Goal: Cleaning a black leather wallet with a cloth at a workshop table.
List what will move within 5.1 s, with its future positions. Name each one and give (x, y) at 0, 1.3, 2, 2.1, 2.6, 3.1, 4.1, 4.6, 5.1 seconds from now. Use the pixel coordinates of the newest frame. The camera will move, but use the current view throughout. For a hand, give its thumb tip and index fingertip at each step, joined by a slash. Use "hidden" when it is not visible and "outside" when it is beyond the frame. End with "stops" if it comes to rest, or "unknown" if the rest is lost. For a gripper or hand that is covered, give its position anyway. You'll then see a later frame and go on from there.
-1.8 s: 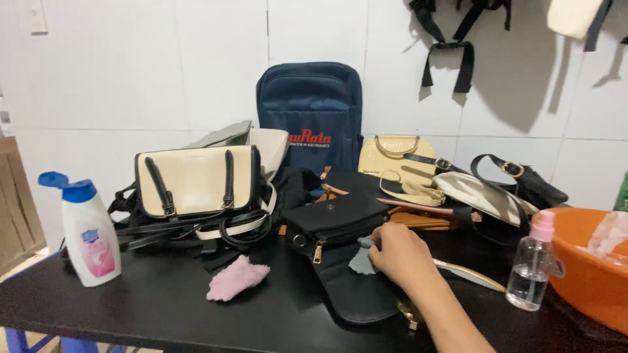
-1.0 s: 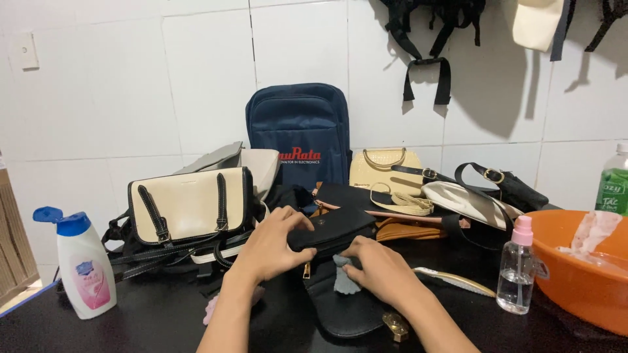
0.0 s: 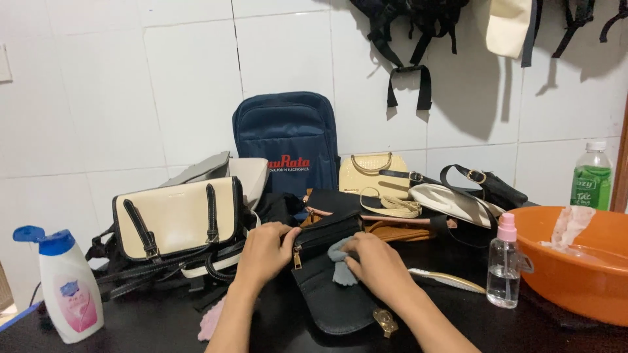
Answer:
grey-blue cleaning cloth: (342, 263) (327, 254) (335, 230) (316, 236) (351, 228) (323, 244) (363, 230) (355, 237) (332, 248)
right hand: (346, 260)/(343, 255) (331, 239)/(336, 234) (330, 235)/(330, 231) (311, 246)/(309, 242) (349, 237)/(353, 234) (319, 254)/(316, 250) (362, 236)/(362, 233) (355, 242)/(354, 239) (326, 254)/(325, 253)

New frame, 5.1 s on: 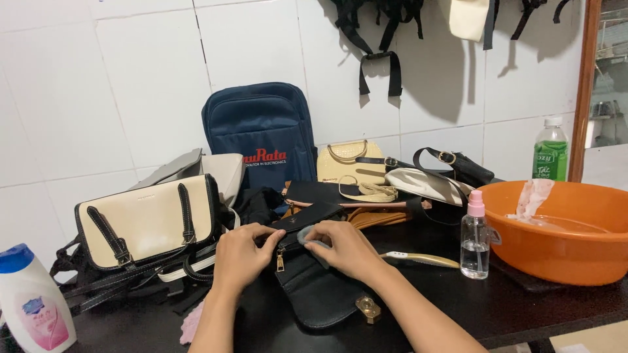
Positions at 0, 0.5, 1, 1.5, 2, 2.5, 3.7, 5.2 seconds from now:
grey-blue cleaning cloth: (312, 239) (323, 233) (343, 230) (322, 238) (352, 228) (347, 243) (352, 255) (366, 283)
right hand: (306, 246)/(305, 245) (322, 239)/(324, 236) (342, 236)/(346, 232) (321, 245)/(321, 242) (353, 230)/(357, 231) (337, 235)/(343, 232) (351, 240)/(354, 239) (383, 285)/(383, 295)

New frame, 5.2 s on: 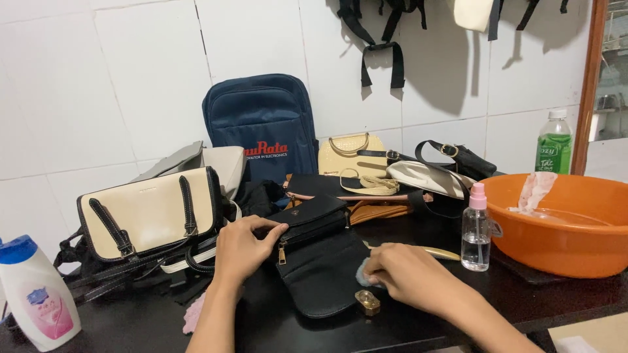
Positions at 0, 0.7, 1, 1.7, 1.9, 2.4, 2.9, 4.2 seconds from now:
grey-blue cleaning cloth: (365, 274) (402, 255) (355, 239) (377, 272) (356, 278) (362, 288) (365, 280) (377, 285)
right hand: (382, 275)/(382, 285) (406, 260)/(402, 256) (363, 242)/(358, 238) (379, 276)/(375, 277) (354, 293)/(354, 293) (366, 310)/(363, 311) (356, 298)/(363, 301) (381, 307)/(387, 306)

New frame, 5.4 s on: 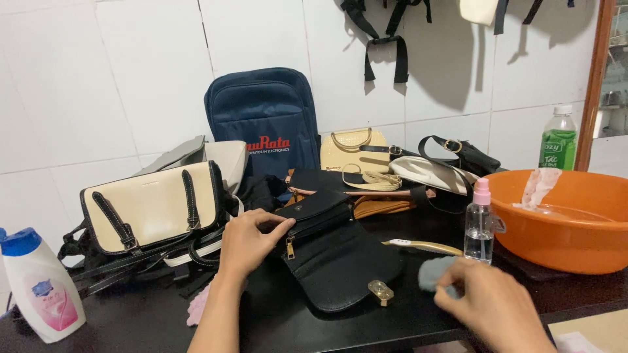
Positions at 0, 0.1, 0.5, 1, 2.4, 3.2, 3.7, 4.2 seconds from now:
grey-blue cleaning cloth: (437, 275) (445, 265) (388, 262) (373, 284) (384, 264) (341, 252) (359, 261) (382, 272)
right hand: (441, 295)/(441, 293) (448, 281)/(452, 279) (390, 260)/(389, 263) (364, 297)/(378, 293) (389, 278)/(387, 279) (351, 258)/(348, 254) (369, 269)/(386, 274) (385, 281)/(381, 280)

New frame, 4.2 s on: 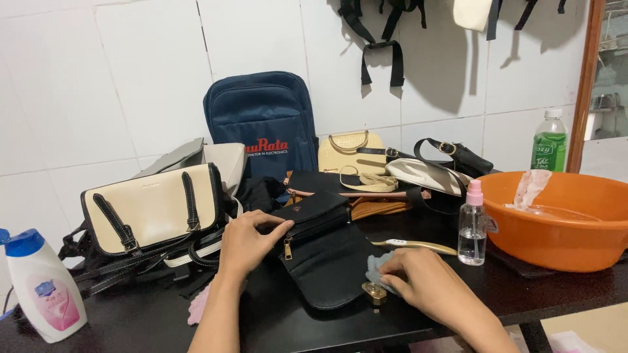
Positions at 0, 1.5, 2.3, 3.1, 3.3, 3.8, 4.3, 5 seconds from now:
grey-blue cleaning cloth: (380, 271) (339, 209) (341, 211) (354, 229) (353, 229) (319, 249) (326, 236) (355, 208)
right hand: (383, 280)/(379, 278) (339, 216)/(340, 215) (342, 218)/(343, 214) (352, 230)/(359, 225) (349, 230)/(358, 227) (319, 253)/(317, 249) (329, 237)/(327, 234) (360, 213)/(361, 208)

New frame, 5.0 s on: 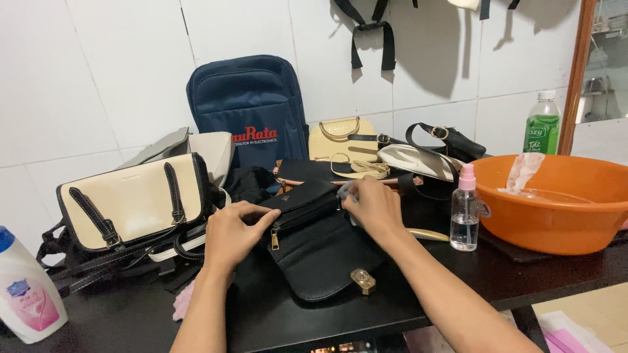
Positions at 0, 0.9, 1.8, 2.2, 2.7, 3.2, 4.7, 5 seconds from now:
grey-blue cleaning cloth: (345, 196) (326, 206) (332, 212) (329, 213) (330, 215) (331, 216) (332, 215) (347, 206)
right hand: (350, 201)/(352, 195) (324, 210)/(325, 203) (332, 212)/(333, 204) (327, 214)/(329, 209) (325, 211)/(329, 207) (327, 213)/(330, 207) (327, 213)/(332, 209) (350, 201)/(351, 197)

